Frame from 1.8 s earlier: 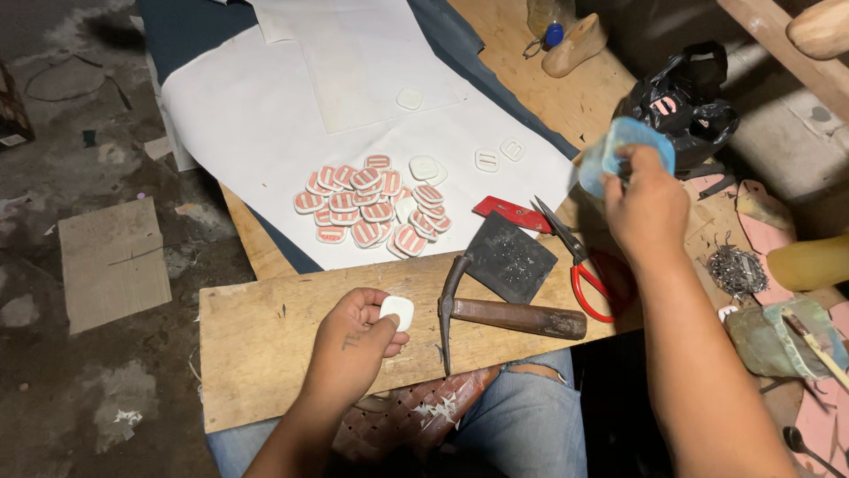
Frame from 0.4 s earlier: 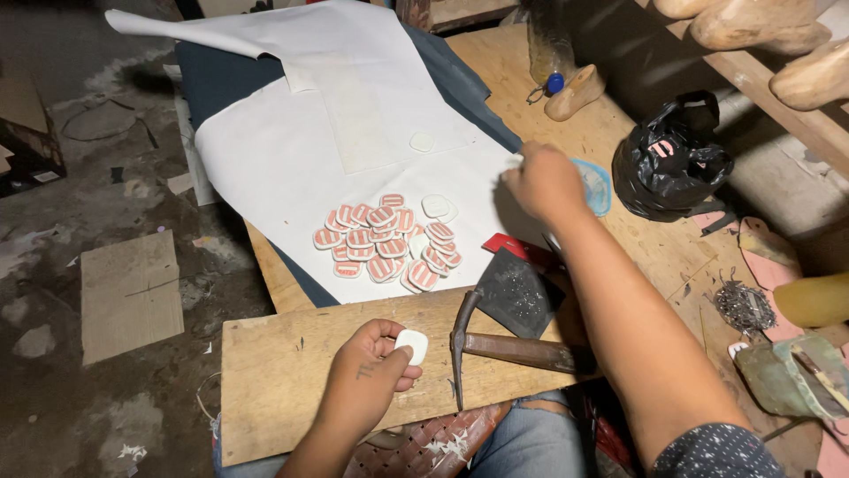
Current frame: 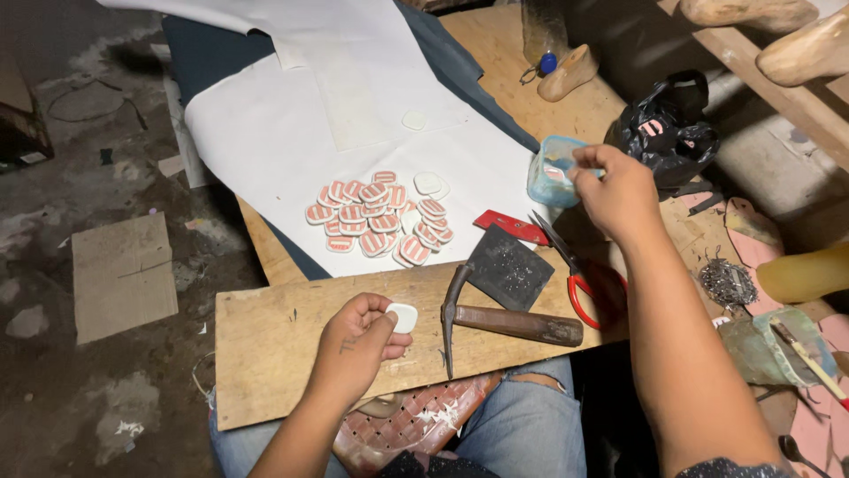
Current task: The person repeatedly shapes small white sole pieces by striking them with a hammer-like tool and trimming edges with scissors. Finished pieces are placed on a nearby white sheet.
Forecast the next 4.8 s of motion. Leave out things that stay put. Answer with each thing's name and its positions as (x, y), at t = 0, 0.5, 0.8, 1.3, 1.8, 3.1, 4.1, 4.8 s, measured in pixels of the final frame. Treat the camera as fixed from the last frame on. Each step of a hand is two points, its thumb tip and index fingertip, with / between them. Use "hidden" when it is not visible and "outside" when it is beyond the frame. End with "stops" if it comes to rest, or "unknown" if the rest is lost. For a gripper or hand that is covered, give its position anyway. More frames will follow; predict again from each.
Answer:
wooden-handled cobbler's hammer: (491, 320) (486, 315) (507, 337) (480, 383) (486, 395) (486, 390) (483, 395) (491, 396)
white slotted buckle piece: (401, 317) (406, 305) (406, 308) (418, 322) (439, 358) (429, 348) (439, 356) (445, 359)
left hand: (392, 314)/(396, 308) (392, 308)/(398, 302) (393, 322)/(391, 309) (413, 340)/(410, 331) (420, 362)/(419, 362) (413, 352)/(415, 349) (423, 357)/(427, 357) (430, 364)/(433, 361)
right hand: (568, 175)/(574, 156) (493, 335)/(492, 302) (495, 372)/(493, 333) (466, 391)/(444, 350) (469, 408)/(455, 370) (456, 394)/(475, 378) (439, 396)/(465, 385) (443, 396)/(466, 386)

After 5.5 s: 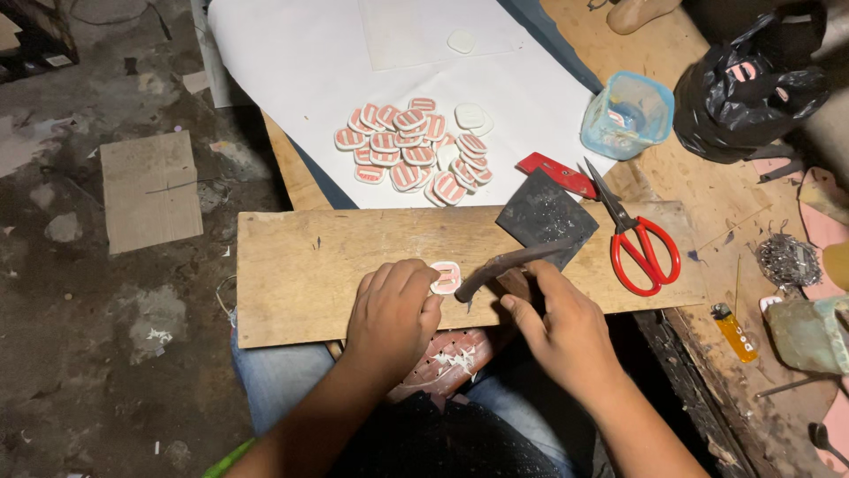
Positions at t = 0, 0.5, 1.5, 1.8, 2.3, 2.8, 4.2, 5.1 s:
wooden-handled cobbler's hammer: (520, 275) (503, 262) (505, 281) (497, 283) (495, 282) (502, 264) (500, 348) (499, 348)
left hand: (436, 301)/(435, 278) (438, 293)/(441, 288) (430, 293)/(432, 281) (430, 291)/(435, 282) (432, 293)/(434, 284) (443, 295)/(436, 286) (433, 284)/(442, 269) (434, 286)/(440, 280)
right hand: (508, 302)/(526, 271) (488, 287)/(494, 260) (492, 308)/(490, 276) (480, 299)/(479, 261) (478, 300)/(476, 263) (483, 280)/(484, 250) (472, 346)/(469, 299) (475, 350)/(466, 309)

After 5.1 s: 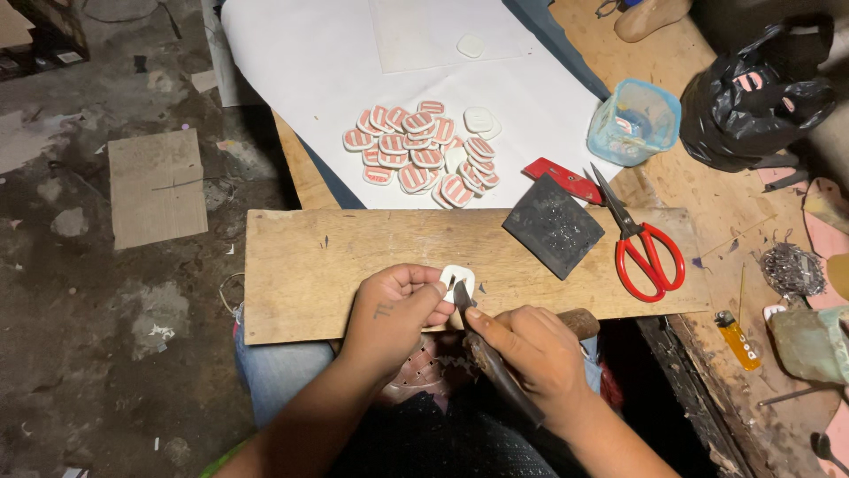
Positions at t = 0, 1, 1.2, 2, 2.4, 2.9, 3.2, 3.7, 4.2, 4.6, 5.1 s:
wooden-handled cobbler's hammer: (504, 351) (519, 330) (512, 352) (528, 320) (502, 356) (513, 351) (516, 349) (502, 362) (531, 292) (490, 300) (488, 301)
white slotted buckle piece: (456, 283) (462, 312) (467, 309) (458, 309) (462, 312) (455, 310) (452, 309) (450, 323) (446, 287) (439, 290) (437, 289)
left hand: (439, 288)/(445, 282) (444, 325)/(459, 294) (450, 318)/(461, 301) (447, 311)/(458, 312) (451, 309)/(466, 305) (442, 306)/(455, 296) (447, 315)/(455, 302) (451, 319)/(464, 311) (440, 314)/(445, 292) (436, 314)/(433, 293) (434, 311)/(432, 295)
right hand: (479, 352)/(472, 311) (481, 342)/(479, 307) (482, 353)/(480, 314) (496, 338)/(493, 309) (479, 355)/(476, 311) (478, 354)/(485, 319) (479, 356)/(485, 320) (482, 364)/(475, 323) (521, 316)/(531, 283) (478, 317)/(474, 279) (483, 322)/(472, 279)

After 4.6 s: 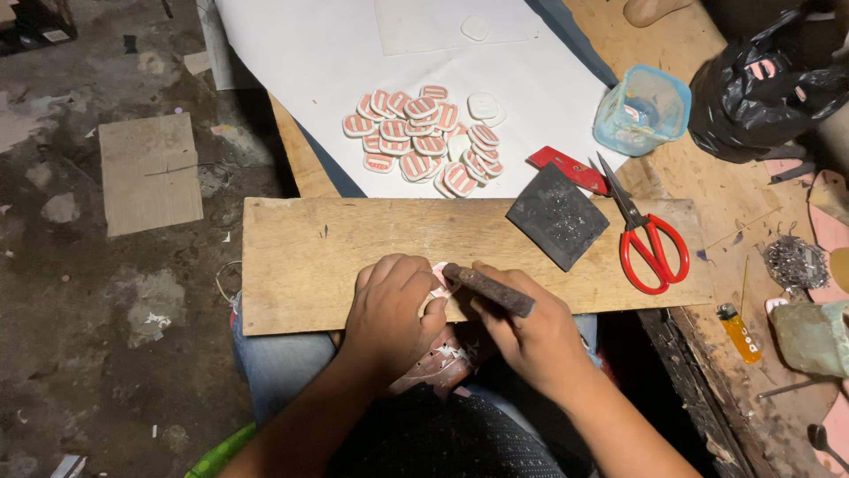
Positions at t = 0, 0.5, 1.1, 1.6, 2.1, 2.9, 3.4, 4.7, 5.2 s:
wooden-handled cobbler's hammer: (494, 292) (491, 293) (508, 302) (479, 281) (486, 287) (512, 266) (542, 265) (548, 270) (548, 270)
white slotted buckle piece: (440, 281) (439, 280) (442, 280) (439, 292) (441, 275) (448, 275) (452, 269) (482, 296) (478, 310)
left hand: (438, 305)/(435, 284) (435, 302)/(434, 286) (439, 304)/(434, 286) (440, 303)/(436, 289) (440, 305)/(434, 300) (450, 299)/(441, 278) (434, 266)/(446, 266) (464, 297)/(477, 285) (464, 304)/(478, 296)
right hand: (480, 309)/(477, 270) (486, 314)/(476, 271) (493, 319)/(490, 279) (462, 293)/(458, 257) (466, 304)/(462, 272) (509, 276)/(511, 229) (516, 272)/(519, 247) (503, 301)/(492, 285) (504, 308)/(493, 306)

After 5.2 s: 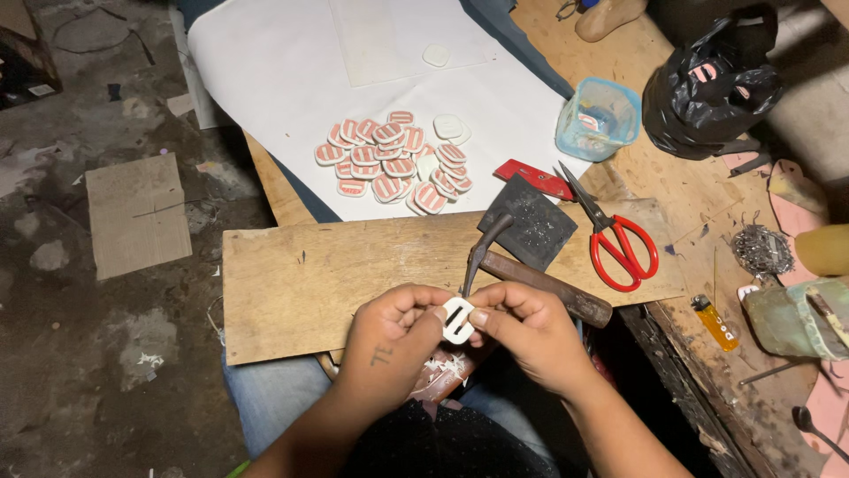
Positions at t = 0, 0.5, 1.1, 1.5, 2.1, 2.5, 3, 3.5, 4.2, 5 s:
white slotted buckle piece: (458, 320) (460, 322) (453, 320) (451, 325) (452, 322) (467, 337) (459, 321) (450, 317) (612, 105) (589, 121)
white rounded square piece: (448, 126) (448, 126) (448, 126) (448, 126) (448, 126) (448, 126) (448, 126) (448, 126) (448, 126) (447, 143)
left hand: (442, 315)/(457, 306) (448, 315)/(460, 306) (443, 318)/(453, 307) (440, 317)/(449, 307) (448, 324)/(452, 308) (460, 341)/(462, 316) (453, 324)/(457, 293) (430, 293)/(442, 309) (428, 246)/(415, 244) (430, 247)/(416, 244)
right hand: (483, 317)/(473, 315) (480, 320)/(474, 309) (471, 315)/(462, 305) (464, 317)/(458, 309) (488, 300)/(471, 292) (484, 286)/(470, 277) (492, 292)/(474, 284) (472, 317)/(462, 302) (630, 110)/(640, 103) (457, 152)/(454, 136)

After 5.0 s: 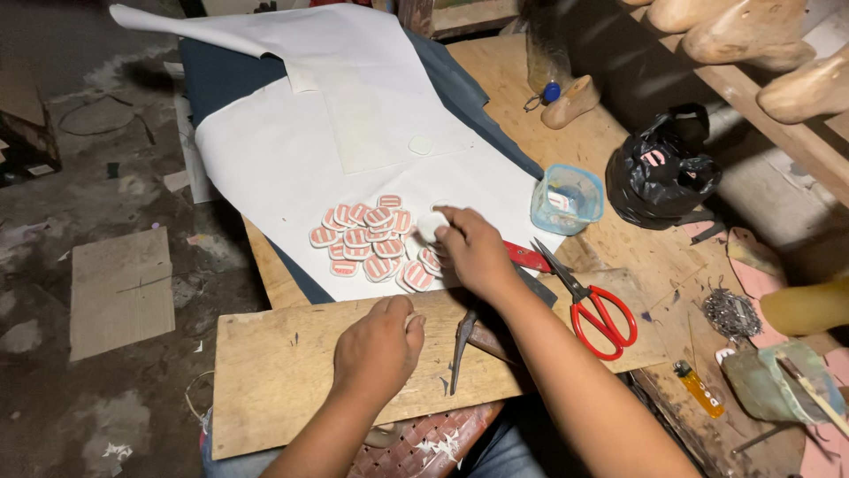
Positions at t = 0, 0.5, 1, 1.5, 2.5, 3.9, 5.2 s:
red-handled scissors: (582, 297) (582, 297) (576, 294) (481, 411) (473, 411) (471, 417) (467, 420)
white rounded square piece: (432, 223) (434, 354) (413, 343) (404, 338) (402, 344) (398, 350) (395, 339)
left hand: (419, 321)/(405, 317) (424, 352)/(428, 329) (403, 344)/(403, 328) (391, 332)/(394, 318) (385, 337)/(398, 325) (382, 331)/(396, 351) (377, 333)/(386, 327)
right hand: (442, 230)/(438, 215) (525, 325)/(529, 309) (585, 328)/(599, 301) (490, 431)/(469, 425) (480, 435)/(479, 435) (475, 446)/(474, 439) (472, 440)/(451, 429)

